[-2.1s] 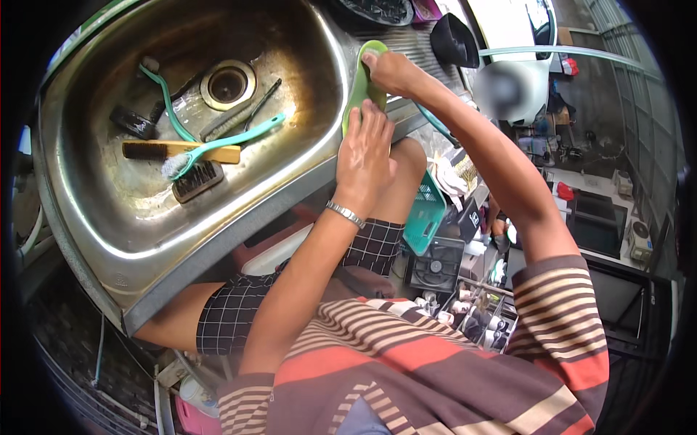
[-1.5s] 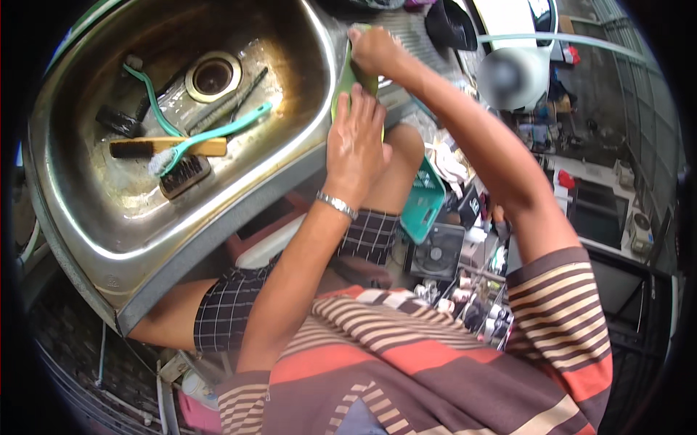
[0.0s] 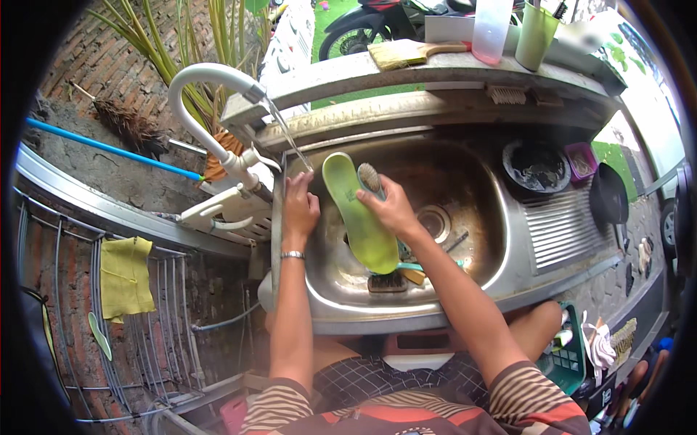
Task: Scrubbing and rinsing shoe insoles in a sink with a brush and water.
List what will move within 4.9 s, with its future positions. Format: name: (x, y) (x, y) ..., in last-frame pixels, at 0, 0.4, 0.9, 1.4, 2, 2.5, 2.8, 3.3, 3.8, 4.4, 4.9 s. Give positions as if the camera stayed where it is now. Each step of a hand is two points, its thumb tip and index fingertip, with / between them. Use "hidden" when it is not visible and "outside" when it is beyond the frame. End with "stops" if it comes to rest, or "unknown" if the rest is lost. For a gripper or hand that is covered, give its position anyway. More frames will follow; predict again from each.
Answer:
green insole with white underside: (360, 214) (356, 215) (357, 208) (357, 216) (327, 195) (363, 183) (365, 168) (350, 205) (346, 206) (341, 201) (348, 207)
blue long-handled scrub brush: (374, 185) (366, 185) (411, 170) (395, 174) (394, 187) (411, 183) (415, 187) (381, 180) (384, 178) (390, 188) (386, 183)
left hand: (311, 193)/(312, 172) (328, 192)/(337, 182) (324, 183)/(332, 182) (325, 181)/(338, 174) (266, 192)/(262, 177) (309, 189)/(314, 182) (328, 193)/(318, 181) (327, 193)/(341, 184) (332, 192)/(337, 179) (326, 187)/(330, 177) (324, 185)/(341, 186)
right hand: (357, 192)/(360, 183) (353, 193)/(356, 186) (392, 155)/(397, 171) (383, 164)/(379, 182) (382, 164)/(368, 183) (429, 141)/(404, 146) (428, 143)/(411, 154) (363, 180)/(364, 183) (366, 173)/(364, 179) (373, 171)/(364, 178) (365, 176)/(361, 181)

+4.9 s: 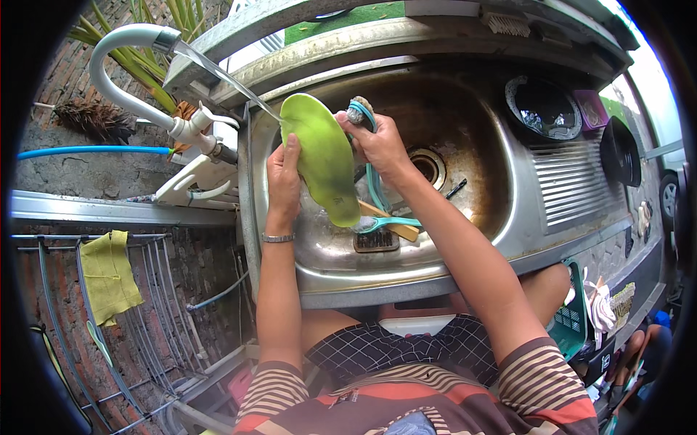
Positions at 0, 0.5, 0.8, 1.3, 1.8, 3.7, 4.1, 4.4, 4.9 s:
green insole with white underside: (321, 159) (356, 112) (362, 133) (349, 135) (456, 188) (516, 197) (520, 195) (521, 194) (516, 197)
blue long-handled scrub brush: (365, 126) (404, 103) (409, 103) (395, 102) (542, 83) (533, 209) (528, 228) (533, 211) (531, 204)
left hand: (290, 136)/(312, 136) (242, 142)/(250, 120) (224, 151)/(232, 123) (299, 145)/(300, 111) (432, 181)/(440, 150) (508, 267)/(516, 255) stops
right hand: (339, 120)/(335, 127) (379, 87)/(376, 98) (388, 85)/(386, 101) (370, 91)/(371, 108) (525, 83)/(542, 72) (521, 219)/(533, 207) (520, 223)/(537, 223) (523, 213)/(540, 208) (523, 209)/(540, 204)

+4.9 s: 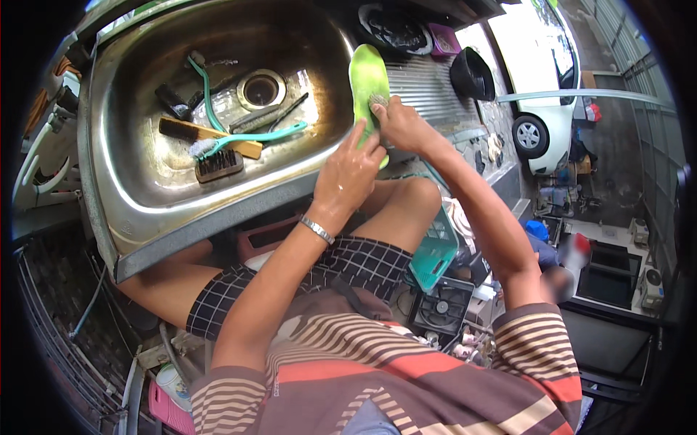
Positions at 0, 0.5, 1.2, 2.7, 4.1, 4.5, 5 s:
green insole with white underside: (369, 98) (377, 97) (380, 96) (375, 94) (383, 92) (382, 88) (383, 82)
blue long-handled scrub brush: (382, 110) (389, 127) (426, 42) (417, 112) (448, 62) (395, 78) (383, 93)
left hand: (372, 164)/(376, 155) (387, 168)/(386, 150) (384, 162)/(379, 146) (408, 162)/(392, 115) (406, 155)/(395, 108) (409, 157)/(395, 113) (408, 163)/(395, 117)
right hand: (375, 113)/(392, 111) (384, 123)/(391, 117) (416, 41)/(429, 42) (380, 82)/(389, 78) (405, 22)/(419, 44) (383, 74)/(402, 72) (375, 97)/(389, 95)

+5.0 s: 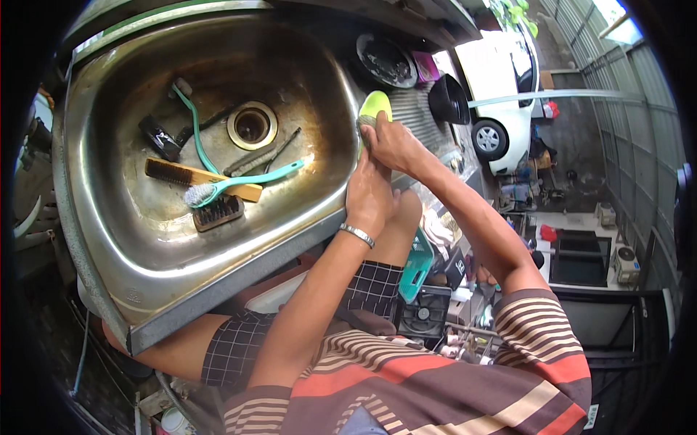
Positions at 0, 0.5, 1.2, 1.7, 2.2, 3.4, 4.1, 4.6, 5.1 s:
green insole with white underside: (374, 117) (377, 110) (367, 122) (380, 115) (378, 118) (366, 156) (208, 108) (182, 113) (173, 118)
blue long-handled scrub brush: (372, 128) (372, 118) (376, 122) (385, 123) (380, 128) (399, 134) (239, 52) (215, 64) (209, 66)
left hand: (399, 195)/(384, 152) (402, 184)/(387, 143) (398, 185)/(384, 146) (405, 186)/(393, 146) (401, 186)/(389, 145) (350, 128)/(346, 104) (103, 78)/(85, 50) (124, 72)/(133, 60) (103, 74)/(137, 54)
right hand: (366, 133)/(377, 129) (358, 120)/(375, 118) (368, 117)/(384, 120) (376, 122)/(387, 117) (374, 124)/(375, 120) (383, 139)/(399, 147) (217, 71)/(217, 69) (197, 74)/(195, 76) (191, 79)/(190, 78)

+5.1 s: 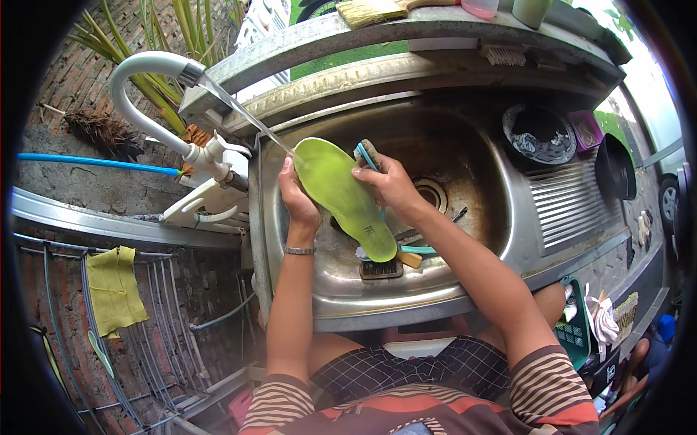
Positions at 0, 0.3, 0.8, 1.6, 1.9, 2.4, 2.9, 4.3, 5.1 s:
green insole with white underside: (343, 197) (341, 197) (341, 196) (332, 166) (324, 167) (349, 167) (321, 165) (292, 164) (314, 172)
blue long-handled scrub brush: (368, 159) (368, 160) (367, 160) (404, 152) (406, 159) (411, 155) (418, 157) (378, 163) (388, 158)
left hand: (283, 160)/(309, 147) (274, 159)/(308, 138) (274, 160)/(313, 136) (318, 150)/(338, 140) (317, 151)/(328, 142) (367, 171)/(365, 146) (293, 151)/(318, 136) (286, 158)/(277, 134) (251, 159)/(268, 144)
right hand: (353, 170)/(355, 167) (351, 169)/(355, 172) (350, 168)/(354, 172) (390, 134)/(391, 147) (391, 136)/(402, 162) (396, 135)/(393, 154) (411, 129)/(403, 144) (356, 166)/(353, 177) (368, 176)/(370, 178)

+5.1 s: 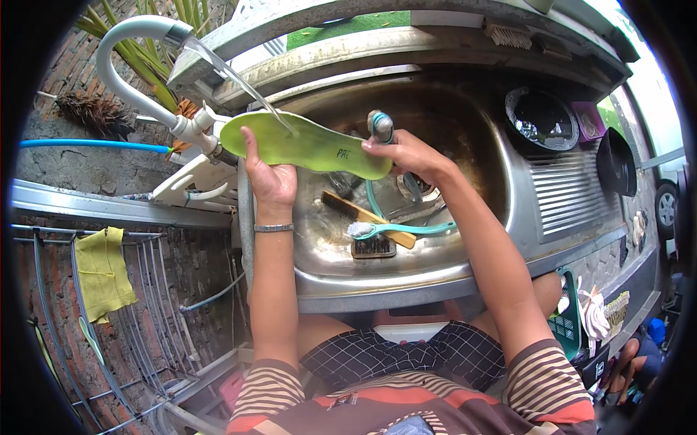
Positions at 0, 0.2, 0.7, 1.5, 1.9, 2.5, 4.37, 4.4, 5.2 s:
green insole with white underside: (306, 145) (304, 157) (323, 187) (336, 155) (337, 153) (314, 153) (256, 149) (257, 148) (291, 136)
blue long-handled scrub brush: (384, 133) (380, 128) (364, 162) (371, 137) (371, 140) (344, 153) (310, 152) (314, 155) (327, 131)
left hand: (240, 130)/(259, 116) (223, 147)/(253, 130) (279, 137)/(306, 119) (310, 132)/(307, 117) (313, 127)/(311, 116) (283, 124)/(278, 111) (238, 129)/(236, 115) (234, 130)/(231, 116) (283, 125)/(278, 110)
right hand: (363, 151)/(365, 154) (357, 143)/(352, 152) (334, 187)/(338, 177) (344, 147)/(351, 160) (343, 147)/(354, 156) (327, 165)/(327, 158) (300, 175)/(290, 164) (307, 181)/(294, 170) (298, 141)/(299, 143)

